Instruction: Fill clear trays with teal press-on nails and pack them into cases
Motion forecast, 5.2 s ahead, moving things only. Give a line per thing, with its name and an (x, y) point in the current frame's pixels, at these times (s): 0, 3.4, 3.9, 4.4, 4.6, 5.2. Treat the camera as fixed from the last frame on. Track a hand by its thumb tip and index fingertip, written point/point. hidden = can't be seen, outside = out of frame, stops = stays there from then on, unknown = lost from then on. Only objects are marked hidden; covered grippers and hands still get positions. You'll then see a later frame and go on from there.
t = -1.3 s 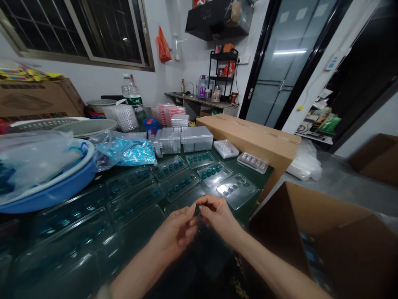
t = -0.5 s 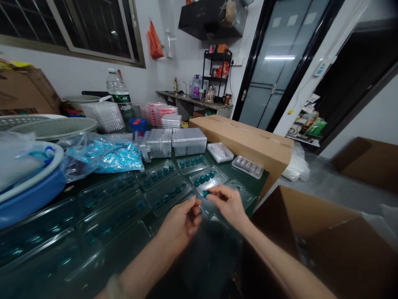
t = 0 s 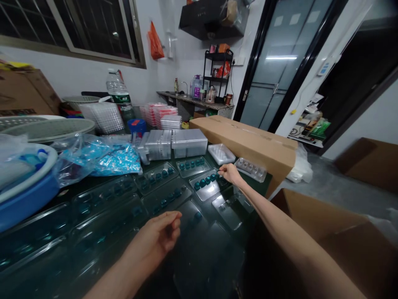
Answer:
bunch of teal press-on nails: hidden hidden hidden (108, 277) (206, 240) (226, 231)
teal press-on nail: hidden hidden hidden hidden (228, 249) (243, 215)
right hand: (218, 170)/(219, 168) outside/(266, 296) (265, 285)/(258, 277) outside/(192, 258) (220, 262)/(222, 248) (243, 220)/(237, 221)

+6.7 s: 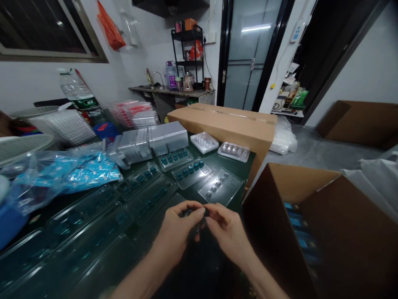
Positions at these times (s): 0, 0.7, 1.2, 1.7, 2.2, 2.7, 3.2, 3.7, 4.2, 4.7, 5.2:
bunch of teal press-on nails: (195, 226) (189, 230) (187, 236) (180, 250) (169, 268) (163, 283) (175, 250) (169, 247) (178, 241) (189, 225) (197, 225)
teal press-on nail: (206, 212) (202, 219) (203, 220) (200, 229) (192, 240) (187, 253) (208, 210) (209, 195) stops
teal press-on nail: hidden hidden hidden hidden hidden hidden hidden hidden hidden (205, 224) (217, 222)
left hand: (205, 210)/(204, 210) (202, 213)/(201, 211) (202, 217)/(203, 217) (196, 231)/(198, 225) (189, 243)/(188, 243) (183, 252)/(181, 259) (185, 227)/(187, 223) (177, 226)/(182, 228) (189, 226)/(190, 218) (205, 220)/(204, 218) (214, 227)/(214, 222)
right hand: (208, 218)/(201, 208) (204, 224)/(203, 218) (201, 232)/(208, 228) (204, 232)/(206, 234) (197, 239)/(201, 244) (195, 248)/(196, 242) (210, 214)/(207, 206) (210, 196)/(208, 198) (200, 215)/(197, 211) (207, 232)/(207, 232) (221, 223)/(221, 232)

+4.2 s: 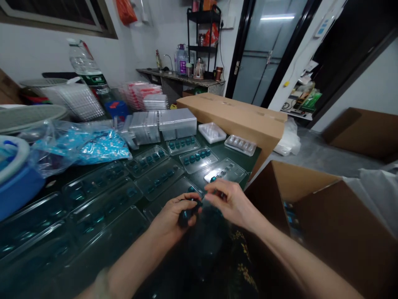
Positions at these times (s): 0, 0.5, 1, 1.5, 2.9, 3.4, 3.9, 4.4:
bunch of teal press-on nails: (187, 214) (198, 202) (205, 203) (211, 211) (196, 199) (201, 197) (214, 197) (208, 190)
teal press-on nail: hidden (213, 203) (224, 202) (225, 199) (218, 174) stops
left hand: (197, 203)/(199, 197) (213, 199)/(211, 198) (221, 205)/(221, 202) (228, 196)/(226, 197) (205, 184)/(208, 184) (212, 181)/(214, 186) (222, 179)/(225, 184) (223, 186)/(222, 191)
right hand: (209, 194)/(205, 191) (214, 209)/(213, 210) (227, 204)/(227, 211) (231, 206)/(228, 198) (220, 173)/(218, 175) (221, 178)/(215, 168) (226, 190)/(222, 184) (227, 190)/(227, 188)

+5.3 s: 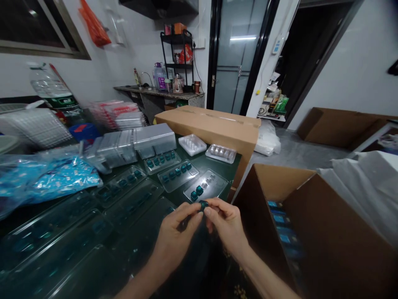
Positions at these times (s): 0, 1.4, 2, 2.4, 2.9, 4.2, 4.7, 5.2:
bunch of teal press-on nails: (185, 223) (167, 224) (167, 221) (171, 220) (173, 226) (176, 223) (172, 224) (174, 219)
teal press-on nail: (203, 204) (205, 184) stops
teal press-on nail: hidden hidden hidden hidden (184, 207) (213, 173) (211, 179) (210, 180)
left hand: (201, 216)/(205, 210) (175, 207)/(182, 207) (171, 200)/(179, 205) (174, 198)/(178, 206) (181, 204)/(188, 206) (184, 204)/(188, 208) (182, 205)/(185, 209) (179, 197)/(187, 205)
right hand: (207, 210)/(203, 206) (208, 183)/(203, 183) (206, 185)/(204, 187) (175, 235)/(167, 223) (185, 212)/(188, 211) (216, 175)/(214, 172) (213, 179)/(211, 179) (210, 180)/(211, 182)

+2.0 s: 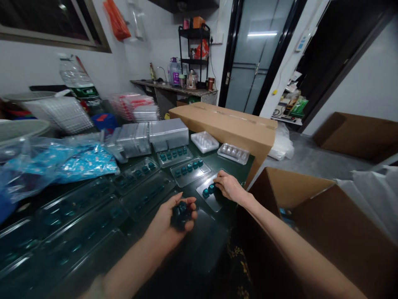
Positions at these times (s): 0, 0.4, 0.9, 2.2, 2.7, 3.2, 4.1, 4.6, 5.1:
bunch of teal press-on nails: (181, 214) (184, 214) (188, 220) (189, 217) (185, 217) (188, 213) (193, 221) (189, 218) (197, 214)
teal press-on nail: hidden hidden (200, 203) (226, 172) (222, 177) stops
left hand: (185, 194)/(193, 200) (187, 193)/(191, 201) (196, 199)/(202, 202) (198, 199)/(201, 203) (195, 200)/(198, 204) (193, 192)/(200, 201) (196, 194)/(206, 207) (199, 201)/(201, 207) (207, 195)/(203, 208)
right hand: (217, 183)/(215, 185) (189, 229)/(182, 216) (200, 208)/(202, 207) (229, 173)/(226, 170) (224, 178)/(222, 177) (221, 178)/(222, 180) (202, 217)/(200, 214) (204, 212)/(204, 212) (210, 218)/(207, 220)

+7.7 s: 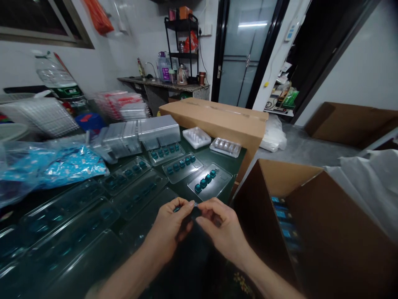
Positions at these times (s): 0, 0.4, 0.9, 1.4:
bunch of teal press-on nails: (185, 221) (186, 217) (169, 207) (156, 218)
teal press-on nail: (196, 211) (199, 209) (212, 190) (220, 168)
left hand: (196, 200)/(193, 211) (196, 198)/(195, 209) (184, 193)/(180, 203) (171, 201)/(168, 206)
right hand: (201, 219)/(199, 209) (203, 215)/(203, 209) (216, 194)/(215, 189) (220, 167)/(220, 167)

